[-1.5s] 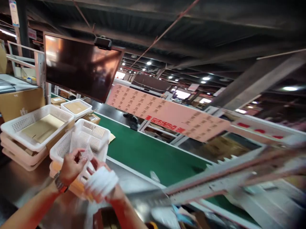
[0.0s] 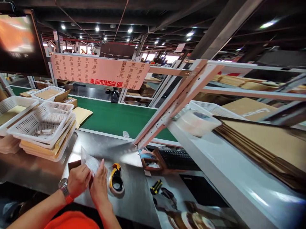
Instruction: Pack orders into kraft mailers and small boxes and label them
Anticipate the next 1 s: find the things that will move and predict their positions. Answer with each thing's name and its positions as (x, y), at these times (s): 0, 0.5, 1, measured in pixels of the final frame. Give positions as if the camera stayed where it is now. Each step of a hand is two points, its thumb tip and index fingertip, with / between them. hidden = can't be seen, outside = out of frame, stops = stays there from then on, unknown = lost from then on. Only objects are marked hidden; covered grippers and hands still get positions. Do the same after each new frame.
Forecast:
round white container: (93, 168) (77, 167) (77, 165)
clear bubble wrap pouch: (89, 162) (76, 165) (76, 163)
left hand: (90, 170)/(89, 178) (80, 169)/(80, 175) (82, 168)/(80, 175)
right hand: (94, 173)/(100, 159) (84, 170)/(83, 160) (80, 163)/(82, 165)

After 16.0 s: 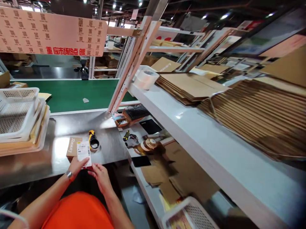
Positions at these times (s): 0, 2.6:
left hand: (90, 158)/(88, 159) (81, 155)/(85, 151)
right hand: (92, 163)/(89, 165) (138, 175)/(132, 173)

